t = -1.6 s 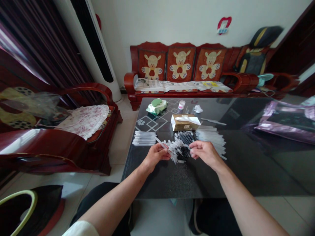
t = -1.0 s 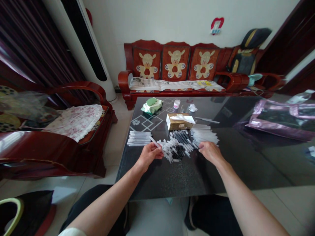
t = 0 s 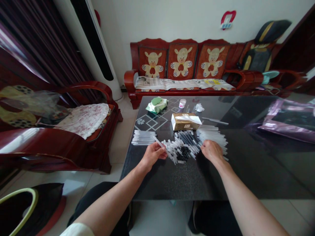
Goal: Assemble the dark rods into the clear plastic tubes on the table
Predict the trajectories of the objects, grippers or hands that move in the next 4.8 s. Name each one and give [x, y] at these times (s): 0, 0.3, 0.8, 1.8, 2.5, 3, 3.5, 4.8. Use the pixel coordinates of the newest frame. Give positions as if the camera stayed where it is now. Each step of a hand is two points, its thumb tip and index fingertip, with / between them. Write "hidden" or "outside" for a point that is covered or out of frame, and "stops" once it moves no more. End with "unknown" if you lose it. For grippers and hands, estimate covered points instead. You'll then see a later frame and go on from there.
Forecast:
clear plastic tube: [159, 143] [153, 141] [152, 140] [164, 149] [156, 143] [155, 143] [155, 142] [164, 146]
thin dark rod: [198, 146] [194, 153] [184, 159] [172, 156] hidden hidden hidden hidden
left hand: [167, 148]/[165, 148] [160, 143]/[159, 142] [157, 142]/[157, 140] [169, 151]/[168, 150] [161, 146]/[161, 144] [161, 146]/[161, 144] [161, 145]/[161, 144] [166, 147]/[164, 145]
right hand: [204, 146]/[204, 149] [198, 152]/[199, 155] [189, 163]/[192, 165] [176, 157]/[177, 156] [209, 150]/[207, 151] [209, 151]/[208, 152] [207, 150]/[206, 151] [174, 155]/[175, 154]

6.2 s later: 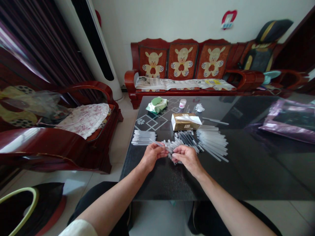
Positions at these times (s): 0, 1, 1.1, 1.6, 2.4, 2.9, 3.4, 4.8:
clear plastic tube: [164, 147] [165, 147] [165, 147] [165, 147] [165, 147] [165, 147] [166, 147] [162, 154]
left hand: [166, 148]/[164, 145] [166, 147]/[164, 145] [166, 147]/[164, 145] [166, 147]/[164, 145] [166, 147]/[164, 145] [166, 147]/[164, 145] [166, 147]/[165, 146] [171, 158]/[173, 157]
right hand: [172, 154]/[174, 153] [174, 152]/[174, 153] [174, 151]/[174, 155] [175, 149]/[173, 155] [176, 147]/[173, 154] [174, 150]/[174, 154] [174, 151]/[174, 157] [173, 155]/[174, 161]

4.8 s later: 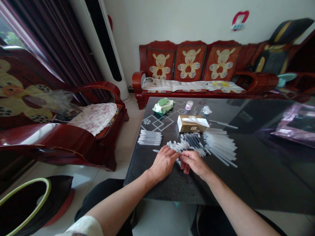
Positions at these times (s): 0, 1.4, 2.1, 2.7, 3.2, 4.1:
clear plastic tube: [168, 154] [181, 155] [191, 144] [190, 142] [187, 143] [185, 146]
left hand: [177, 158]/[180, 158] [178, 162]/[183, 160] [167, 152]/[171, 150] [178, 151]/[176, 149] [167, 139]/[166, 140] [168, 140]/[168, 141]
right hand: [179, 156]/[180, 162] [186, 153]/[186, 157] [202, 147]/[201, 151] [203, 145]/[201, 150] [203, 146]/[201, 151] [198, 148]/[197, 152]

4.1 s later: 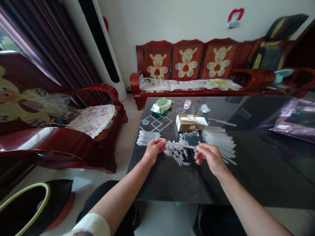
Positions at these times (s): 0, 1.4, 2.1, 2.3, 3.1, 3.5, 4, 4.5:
clear plastic tube: [183, 146] [174, 151] [174, 151] [173, 152] [168, 164] [143, 149] [147, 150] [150, 146]
left hand: [166, 141]/[166, 142] [168, 141]/[172, 146] [166, 143]/[169, 143] [167, 143]/[170, 144] [175, 165]/[180, 166] [146, 148]/[148, 147] [151, 146]/[151, 145] [152, 143]/[151, 145]
right hand: [196, 147]/[196, 151] [179, 157]/[179, 159] [176, 156]/[176, 165] [176, 156]/[175, 164] [177, 160]/[178, 170] [180, 157]/[180, 165] stops

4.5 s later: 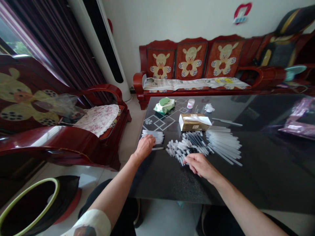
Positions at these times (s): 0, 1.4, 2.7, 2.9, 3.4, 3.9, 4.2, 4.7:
thin dark rod: hidden hidden hidden hidden hidden [193, 149] [189, 148] [183, 151]
short clear plastic piece: hidden hidden hidden hidden [171, 144] [169, 141] [166, 139] [164, 139]
left hand: [155, 142]/[154, 144] [155, 144]/[157, 143] [176, 149]/[171, 139] [176, 149]/[171, 138] [175, 147]/[172, 139] [172, 142]/[169, 138] [169, 140]/[165, 137] [168, 139]/[164, 137]
right hand: [185, 157]/[185, 165] [186, 157]/[185, 164] [214, 153]/[212, 151] [213, 153]/[211, 151] [213, 151]/[212, 151] [197, 154]/[195, 149] [193, 153]/[191, 149] [189, 155]/[189, 152]

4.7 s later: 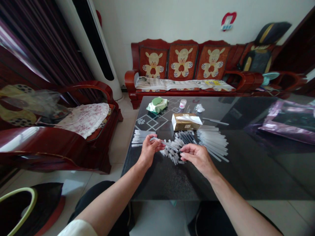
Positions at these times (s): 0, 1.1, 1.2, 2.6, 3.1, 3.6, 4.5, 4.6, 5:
clear plastic tube: hidden [212, 152] [211, 152] [186, 145] [183, 145] [177, 147] [176, 153] [177, 157] [179, 166]
thin dark rod: [175, 150] [165, 143] [164, 144] [168, 145] [169, 145] [173, 147] hidden hidden hidden
short clear plastic piece: [157, 139] [160, 140] [159, 140] [159, 144] [160, 145] [161, 147] hidden hidden hidden
left hand: [161, 139]/[156, 137] [167, 143]/[163, 139] [167, 143]/[162, 138] [167, 145]/[161, 144] [168, 146]/[162, 145] [169, 147]/[166, 146] [176, 155]/[179, 160] [175, 154]/[177, 156] [172, 149]/[171, 151]
right hand: [181, 154]/[181, 151] [214, 146]/[212, 146] [220, 152]/[217, 153] [191, 144]/[192, 145] [190, 142]/[191, 145] [187, 143]/[188, 145] [179, 150]/[179, 156] [178, 152]/[180, 160] [173, 158]/[177, 165]

